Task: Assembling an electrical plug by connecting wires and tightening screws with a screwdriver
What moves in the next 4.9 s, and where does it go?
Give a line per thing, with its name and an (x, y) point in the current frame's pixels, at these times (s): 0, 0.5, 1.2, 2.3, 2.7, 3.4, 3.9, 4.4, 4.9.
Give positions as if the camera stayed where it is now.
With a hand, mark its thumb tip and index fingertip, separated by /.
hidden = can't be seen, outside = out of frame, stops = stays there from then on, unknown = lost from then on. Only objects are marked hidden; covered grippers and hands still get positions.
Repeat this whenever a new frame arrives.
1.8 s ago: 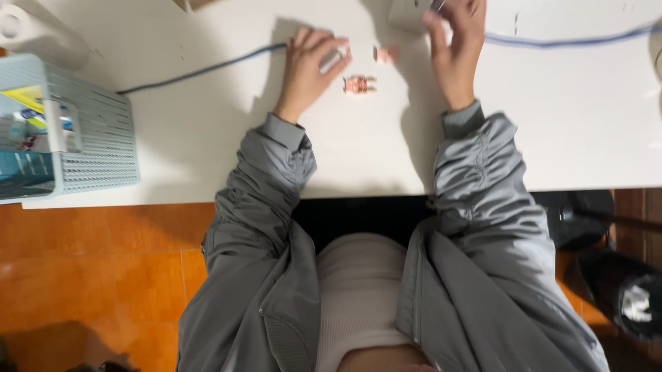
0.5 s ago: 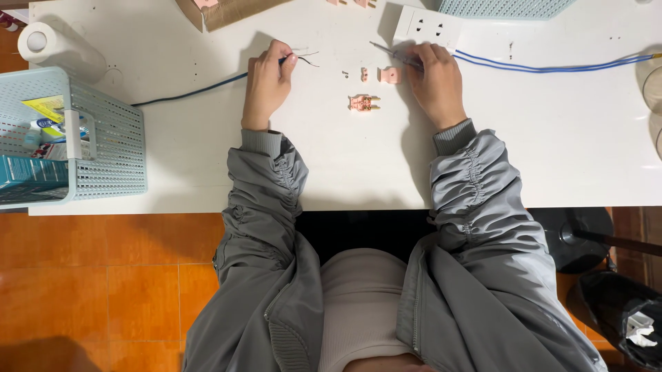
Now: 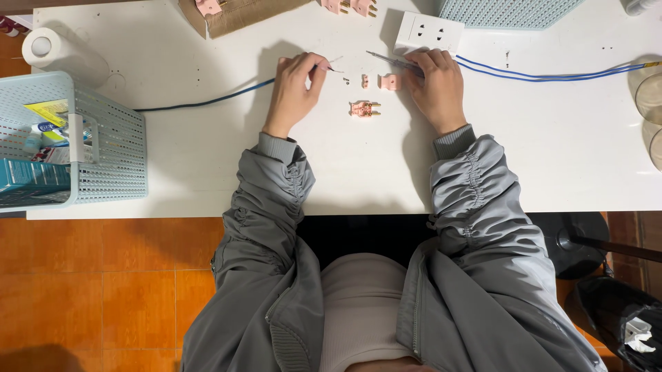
dark blue cable: (233, 95) (248, 104) (245, 105) (242, 107) (244, 110) (243, 110) (241, 111) (244, 110) (246, 106)
brass plug pin: (374, 103) (374, 103) (374, 102) (368, 101) (368, 98) (365, 95) (366, 95) (371, 93) (371, 87)
left hand: (323, 65)/(323, 73) (359, 88)/(358, 88) (353, 105)/(345, 99) (357, 98)/(358, 101) (361, 101)/(362, 97) (364, 101)/(363, 97) (359, 97)/(363, 97) (357, 101)/(357, 95) (347, 87)/(347, 99)
right hand: (410, 72)/(406, 57) (375, 80)/(374, 81) (377, 103)/(378, 96) (371, 104)/(371, 99) (366, 100)/(368, 96) (367, 98)/(368, 94) (367, 101)/(366, 95) (367, 99)/(371, 90) (369, 90)/(371, 86)

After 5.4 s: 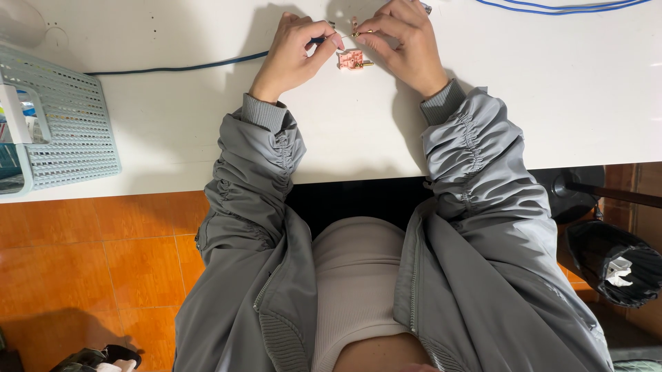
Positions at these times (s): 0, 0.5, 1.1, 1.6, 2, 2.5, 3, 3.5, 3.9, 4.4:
brass plug pin: (358, 34) (357, 39) (353, 47) (356, 53) (357, 54) (359, 55) (359, 55) (360, 57) (360, 58) hidden
left hand: (336, 37)/(337, 51) (342, 41)/(337, 55) (341, 49)/(338, 56) (345, 71)/(346, 44) (343, 69)/(345, 54) (344, 69)/(347, 60) (337, 67)/(350, 53) (338, 68)/(352, 55) (347, 71)/(356, 56) (346, 68)/(352, 44)
right hand: (357, 35)/(357, 30) (355, 43)/(354, 35) (353, 54)/(354, 44) (355, 52)/(360, 51) (357, 55)/(359, 55) (359, 55)/(361, 51) (364, 56)/(359, 53) (364, 55)/(363, 55) (365, 57)/(362, 58) (358, 56)/(357, 43)

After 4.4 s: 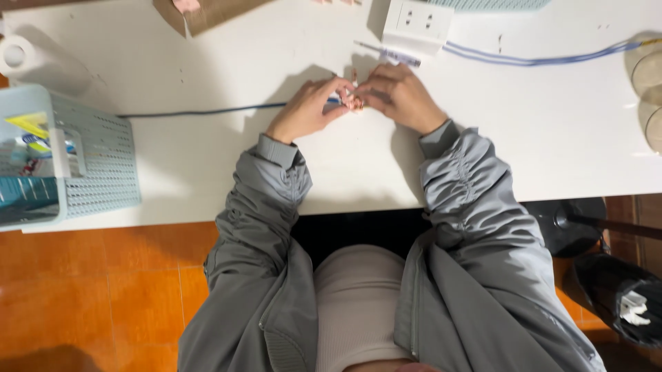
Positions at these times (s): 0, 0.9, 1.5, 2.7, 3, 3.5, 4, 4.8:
left hand: (347, 110)/(352, 91) (344, 114)/(349, 91) (344, 113)/(346, 98) (339, 113)/(339, 103) (341, 112)/(341, 102) (340, 112)/(341, 102) (342, 111)/(342, 102) (342, 110)/(342, 108)

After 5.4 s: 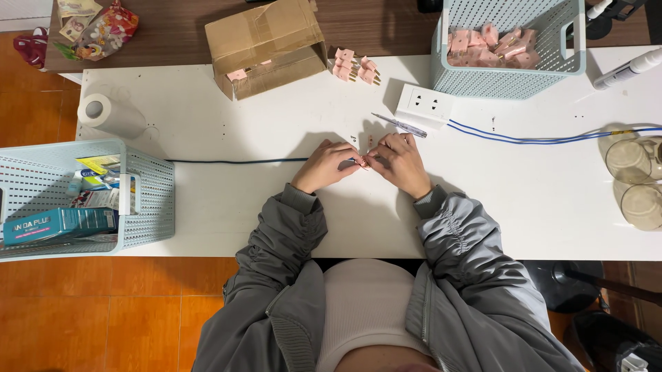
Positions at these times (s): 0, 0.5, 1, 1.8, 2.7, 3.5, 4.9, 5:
left hand: (359, 167)/(359, 165) (359, 167)/(359, 164) (359, 167)/(357, 166) (365, 166)/(361, 165) (369, 159)/(369, 165) (369, 158)/(368, 164) (361, 167)/(357, 164) (361, 166)/(358, 163)

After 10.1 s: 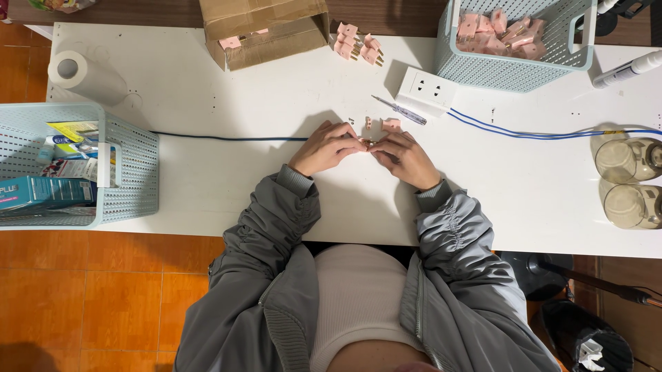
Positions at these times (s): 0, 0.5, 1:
left hand: (358, 150)/(359, 151) (355, 149)/(357, 152) (356, 140)/(368, 142)
right hand: (373, 153)/(369, 151) (383, 138)/(378, 133) (325, 63)/(330, 58)

